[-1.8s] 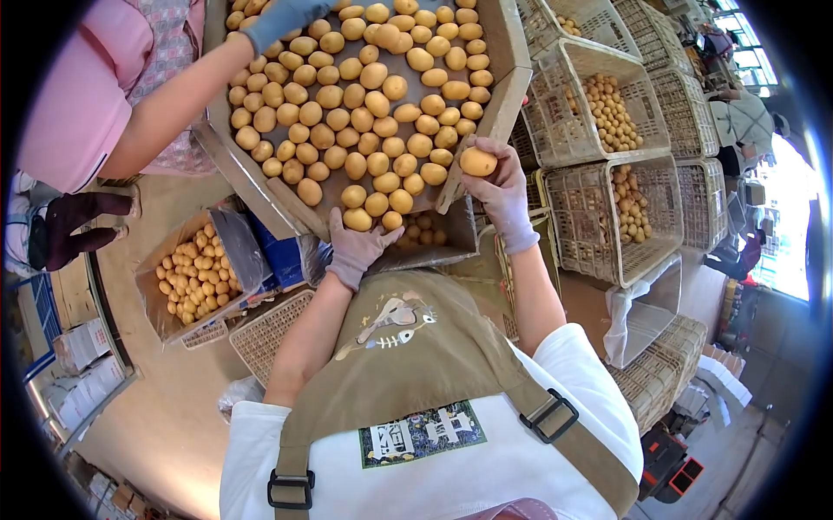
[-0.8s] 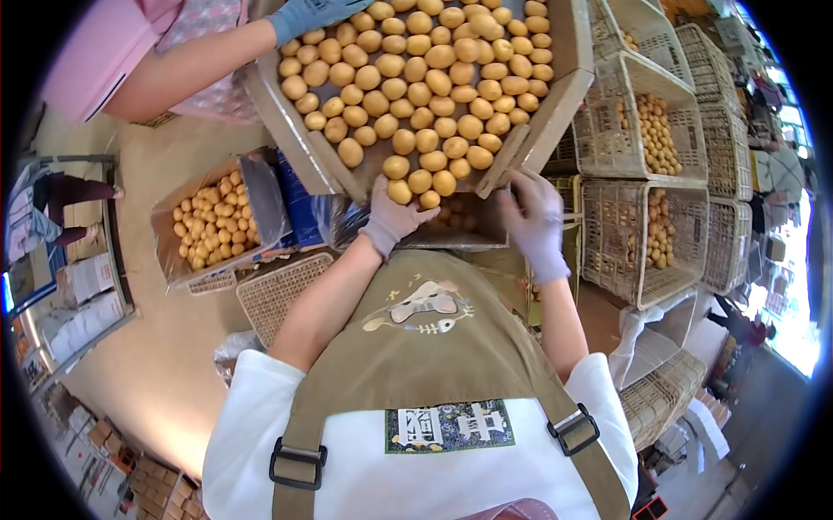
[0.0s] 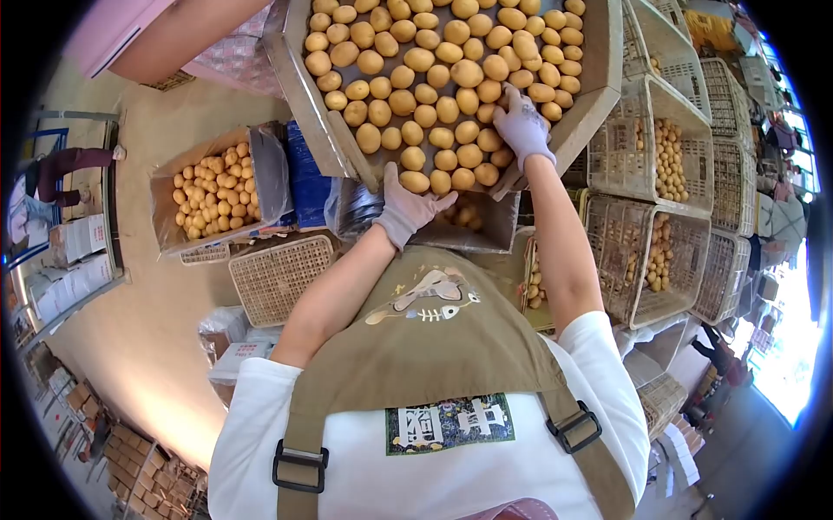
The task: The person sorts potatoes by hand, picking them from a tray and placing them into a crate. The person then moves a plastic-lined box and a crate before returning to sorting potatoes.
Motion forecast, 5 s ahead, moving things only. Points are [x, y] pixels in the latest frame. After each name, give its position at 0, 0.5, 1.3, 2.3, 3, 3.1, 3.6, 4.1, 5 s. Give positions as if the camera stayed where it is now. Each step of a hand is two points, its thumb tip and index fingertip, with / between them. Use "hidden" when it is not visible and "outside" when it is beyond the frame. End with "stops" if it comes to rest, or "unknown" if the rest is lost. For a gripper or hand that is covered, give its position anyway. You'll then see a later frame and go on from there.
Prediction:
yellow potato: hidden hidden hidden [471, 121] [491, 180] [493, 190] [643, 296] hidden hidden
left hand: [392, 160]/[431, 157] [392, 160]/[431, 158] [412, 165]/[430, 166] [396, 160]/[436, 154] [395, 160]/[441, 157] [394, 159]/[439, 154] [406, 161]/[436, 160] [412, 164]/[436, 164] [380, 163]/[425, 165]
right hand: [499, 110]/[509, 86] [512, 146]/[531, 125] [502, 185]/[514, 158] [482, 112]/[467, 100] [478, 182]/[477, 169] [496, 159]/[479, 171] [657, 299]/[650, 288] [618, 242]/[622, 232] [457, 162]/[462, 152]

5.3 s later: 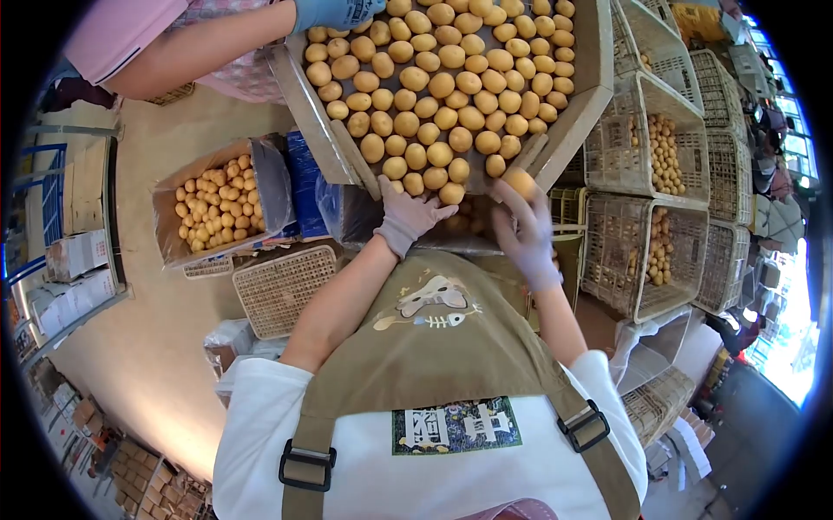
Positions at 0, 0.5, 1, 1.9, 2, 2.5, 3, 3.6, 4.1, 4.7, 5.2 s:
yellow potato: hidden hidden hidden [604, 162] [670, 212] hidden hidden hidden hidden hidden hidden
yellow potato: hidden hidden hidden hidden hidden hidden hidden [499, 92] [516, 128] [491, 117] [439, 126]
right hand: [501, 210]/[501, 184] [526, 178]/[532, 158] [521, 115]/[530, 93] [595, 156]/[600, 146] [673, 216]/[664, 204] [514, 157]/[541, 138] [518, 170]/[537, 141] [489, 98]/[508, 82] [517, 119]/[510, 102] [491, 122]/[500, 93] [469, 165]/[477, 131]

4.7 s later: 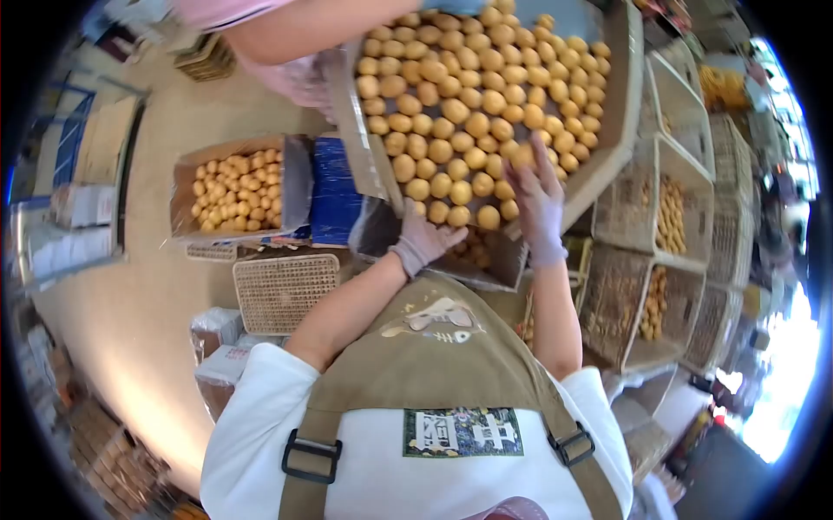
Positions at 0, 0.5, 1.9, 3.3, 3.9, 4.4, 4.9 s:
yellow potato: [522, 159] [471, 159] hidden hidden hidden hidden hidden
right hand: [522, 164]/[533, 138] [493, 199]/[504, 170] [501, 146]/[502, 142] [562, 248]/[574, 231] [511, 160]/[518, 138] [505, 164]/[515, 148] [494, 162]/[509, 150]

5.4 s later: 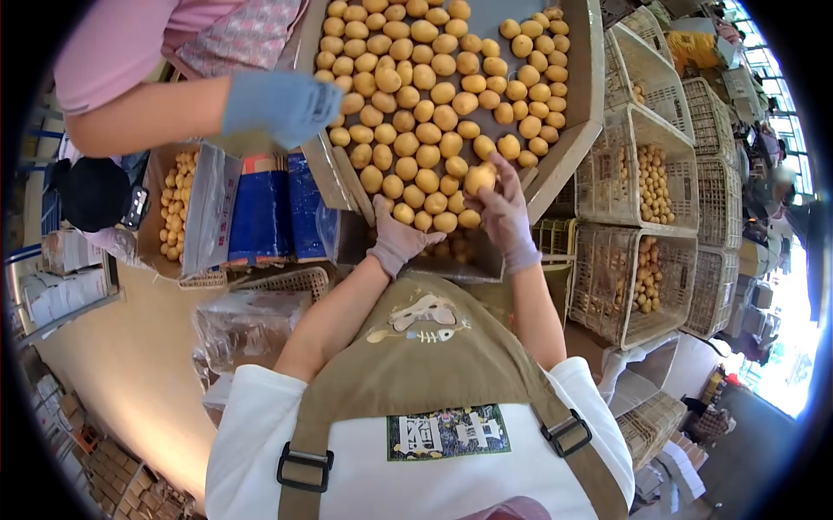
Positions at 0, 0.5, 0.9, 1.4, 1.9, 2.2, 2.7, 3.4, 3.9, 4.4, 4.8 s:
round yellow potato: [480, 179] [429, 157] [517, 110] [399, 50] [637, 165] [472, 135] [546, 187] [569, 208] hidden hidden hidden
right hand: [483, 188]/[491, 157] [431, 160]/[422, 127] [557, 99]/[486, 79] [387, 99]/outside [595, 203]/[678, 96] [435, 151]/[478, 87] [522, 189]/[545, 163] [570, 208]/[568, 181] [616, 227]/[606, 209] [516, 146]/[528, 127] [447, 219]/[449, 187]

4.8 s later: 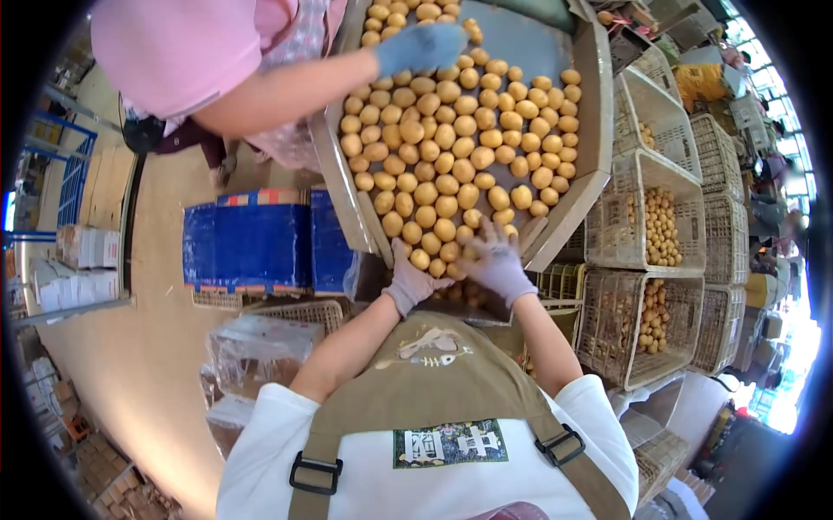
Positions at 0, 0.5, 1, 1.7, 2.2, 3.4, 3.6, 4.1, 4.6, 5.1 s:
right hand: [461, 263]/[464, 234] [453, 265]/[450, 244] [463, 223]/[469, 208] [557, 146]/[570, 137] [650, 167]/[673, 146] [454, 267]/[451, 235] [455, 259]/[454, 233] [468, 244]/[472, 210] [459, 193]/[461, 185] [441, 231]/[440, 210]

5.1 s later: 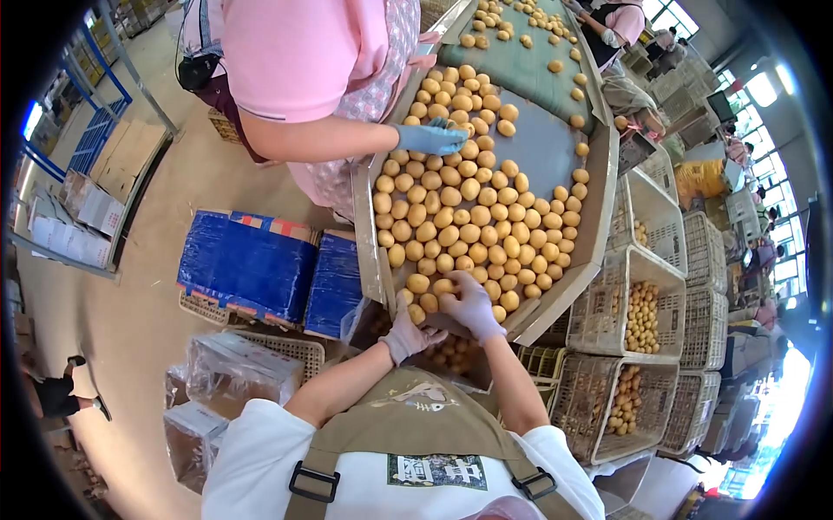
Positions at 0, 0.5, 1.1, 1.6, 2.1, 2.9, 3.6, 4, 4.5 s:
blemished yellow potato: hidden hidden [480, 281] [496, 310] [502, 312] [512, 316] hidden hidden hidden
right hand: [447, 296]/[450, 279] [564, 321]/[567, 311] [493, 283]/[487, 269] [518, 305]/[492, 295] [520, 311]/[496, 308] [529, 315]/[506, 304] [633, 278]/[652, 260] [472, 341]/[478, 322] [481, 303]/[489, 284]

